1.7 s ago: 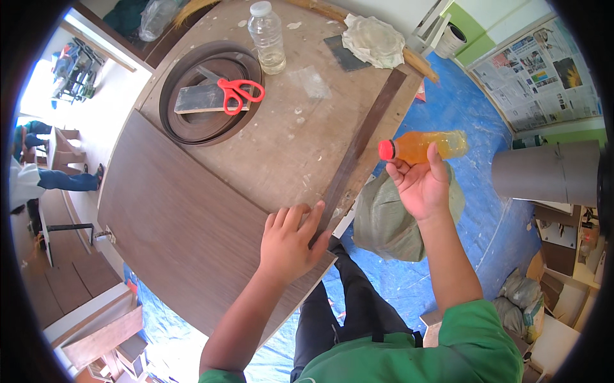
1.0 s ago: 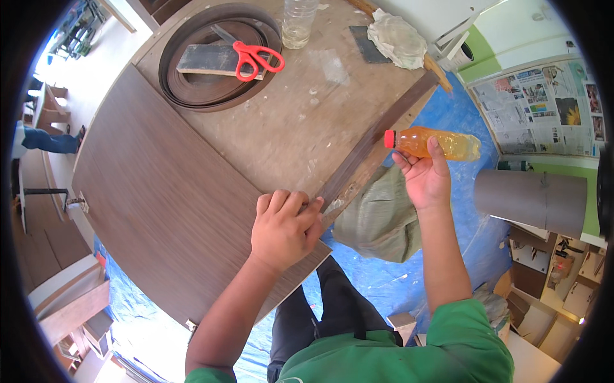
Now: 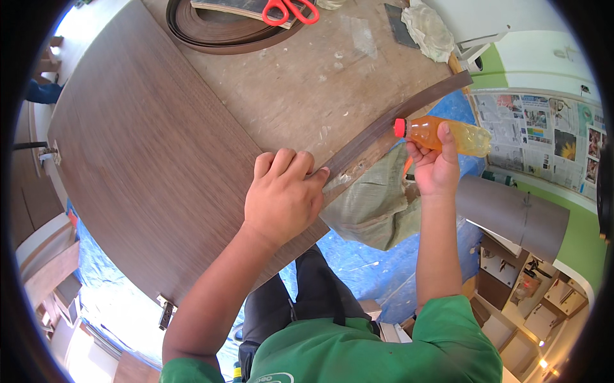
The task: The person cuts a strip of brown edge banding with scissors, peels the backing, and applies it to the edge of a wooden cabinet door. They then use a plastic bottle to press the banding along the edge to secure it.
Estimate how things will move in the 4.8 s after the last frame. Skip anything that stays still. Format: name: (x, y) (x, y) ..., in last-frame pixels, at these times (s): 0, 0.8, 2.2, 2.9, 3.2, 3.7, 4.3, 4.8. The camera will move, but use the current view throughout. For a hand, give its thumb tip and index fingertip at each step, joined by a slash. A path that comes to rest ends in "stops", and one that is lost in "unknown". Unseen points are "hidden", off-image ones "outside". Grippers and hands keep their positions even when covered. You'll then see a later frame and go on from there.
red-capped bottle of amber glue: (442, 135) (431, 136) (430, 123) (425, 114) (413, 130) (416, 126) (404, 160) (436, 127)
cut strip of brown edge banding: (382, 125) (375, 131) (376, 130) (372, 130) (388, 111) (398, 106) (400, 115) (390, 120)
right hand: (445, 124)/(429, 121) (397, 131)/(412, 120) (392, 121)/(402, 113) (396, 107)/(403, 107) (383, 124)/(392, 121) (378, 128)/(385, 120) (369, 154)/(380, 145) (394, 128)/(405, 121)

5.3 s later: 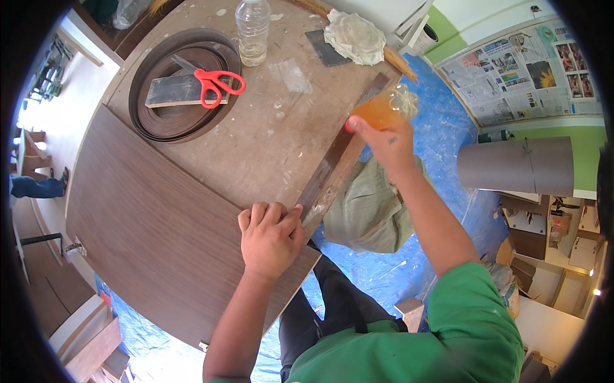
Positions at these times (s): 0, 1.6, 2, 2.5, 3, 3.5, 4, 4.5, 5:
red-capped bottle of amber glue: (382, 111) (385, 109) (371, 172) (415, 170) (409, 149) (376, 153) (316, 226) (334, 230) (333, 236)
cut strip of brown edge banding: (341, 144) (350, 146) (354, 139) (355, 140) (355, 159) (373, 173) stops
left hand: (295, 223)/(299, 210) (295, 225)/(299, 213) (297, 221)/(299, 215) (301, 207)/(296, 196) (294, 227)/(283, 205) (243, 340)/(246, 331) (291, 345)/(284, 341) (286, 350)/(293, 354) (264, 349)/(275, 353)
right hand: (351, 125)/(357, 122) (353, 126)/(359, 120) (347, 170)/(342, 161) (426, 155)/(404, 159) (423, 126)/(394, 140) (391, 122)/(360, 148) (319, 185)/(300, 239) (341, 192)/(313, 237) (343, 200)/(319, 246)

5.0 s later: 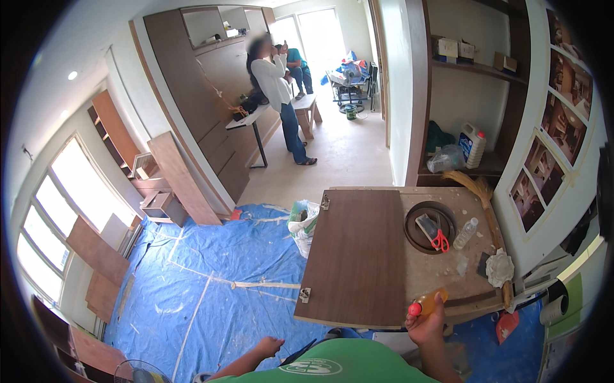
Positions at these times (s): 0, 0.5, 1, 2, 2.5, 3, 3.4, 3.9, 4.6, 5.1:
red-capped bottle of amber glue: (428, 302) (426, 301) (431, 300) (427, 308) (430, 298) (406, 332) (419, 361) (451, 370) (457, 375) (455, 379)
left hand: (284, 340)/(277, 350) (307, 338)/(322, 334) (379, 364)/(357, 347) (269, 310)/(264, 310) (263, 349)/(262, 351) (255, 329)/(252, 335) (261, 326)/(261, 327) (284, 339)/(285, 342) (295, 348)/(292, 342) (290, 352)/(287, 351)
right hand: (442, 292)/(421, 301) (441, 290)/(418, 299) (443, 292)/(424, 300) (444, 299)/(421, 308) (444, 292)/(424, 288) (423, 332)/(409, 323) (437, 363)/(421, 353) (465, 371)/(455, 360) (473, 376)/(460, 363) (471, 378)/(457, 368)

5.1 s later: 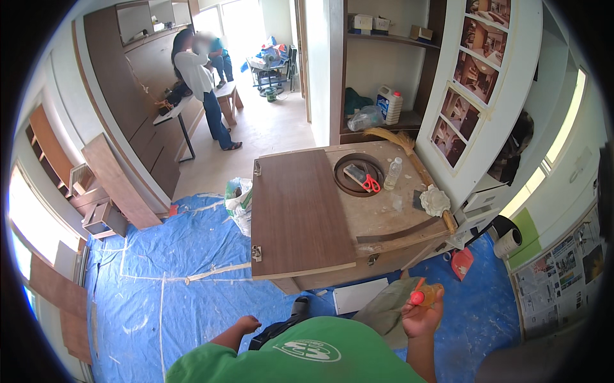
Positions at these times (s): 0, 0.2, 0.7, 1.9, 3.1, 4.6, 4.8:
red-capped bottle of amber glue: (428, 295) (426, 293) (424, 294) (420, 294) (421, 276) (417, 240) (413, 240)
left hand: (262, 325)/(258, 326) (262, 325)/(258, 326) (260, 324)/(256, 325) (261, 325)/(258, 326) (349, 252)/(355, 247) (359, 257)/(360, 252) (359, 257)/(360, 252)
right hand: (444, 291)/(425, 285) (444, 289)/(425, 284) (438, 289)/(428, 281) (435, 289)/(423, 283) (430, 278)/(422, 269) (415, 233)/(420, 235) (412, 232)/(415, 236)

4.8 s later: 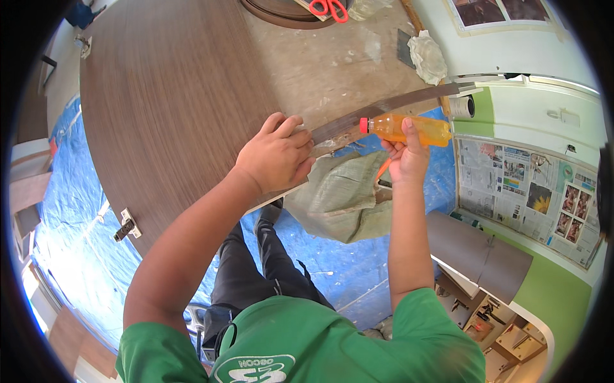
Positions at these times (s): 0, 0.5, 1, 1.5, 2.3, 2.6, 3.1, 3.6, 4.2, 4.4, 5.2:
red-capped bottle of amber glue: (406, 129) (401, 127) (398, 124) (391, 125) (378, 132) (377, 131) (393, 114) (389, 111) (376, 114) (363, 123) (382, 125)
cut strip of brown edge banding: (374, 109) (372, 109) (372, 107) (373, 106) (374, 107) (375, 107) (350, 120) (345, 123) (329, 130) (385, 99) (379, 104)
right hand: (410, 119)/(405, 118) (404, 115)/(400, 117) (398, 114)/(397, 114) (364, 122)/(376, 119) (352, 128)/(361, 125) (354, 127)/(362, 122) (368, 111)/(375, 111) (365, 109)/(372, 110) (350, 112)/(357, 115) (344, 117)/(349, 120) (352, 128)/(357, 122)

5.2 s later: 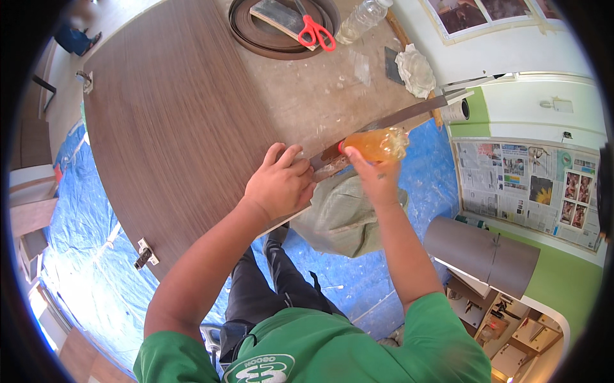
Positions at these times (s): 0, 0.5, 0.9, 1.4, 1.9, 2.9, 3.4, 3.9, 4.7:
red-capped bottle of amber glue: (375, 146) (364, 157) (375, 146) (362, 144) (349, 150) (344, 154) (342, 161) (344, 171) (367, 150)
left hand: (311, 186)/(308, 175) (311, 186)/(308, 175) (309, 186)/(306, 174) (294, 172)/(300, 159) (296, 168)/(296, 156) (294, 171)/(299, 156) (294, 170)/(299, 153) (292, 170)/(298, 154) (288, 169)/(296, 155)
right hand: (347, 151)/(352, 144) (341, 160)/(344, 155) (344, 151)/(348, 149) (331, 154)/(334, 151) (323, 155)/(329, 153) (318, 158)/(322, 157) (322, 164)/(325, 162) (326, 169)/(330, 166) (338, 159)/(341, 156)

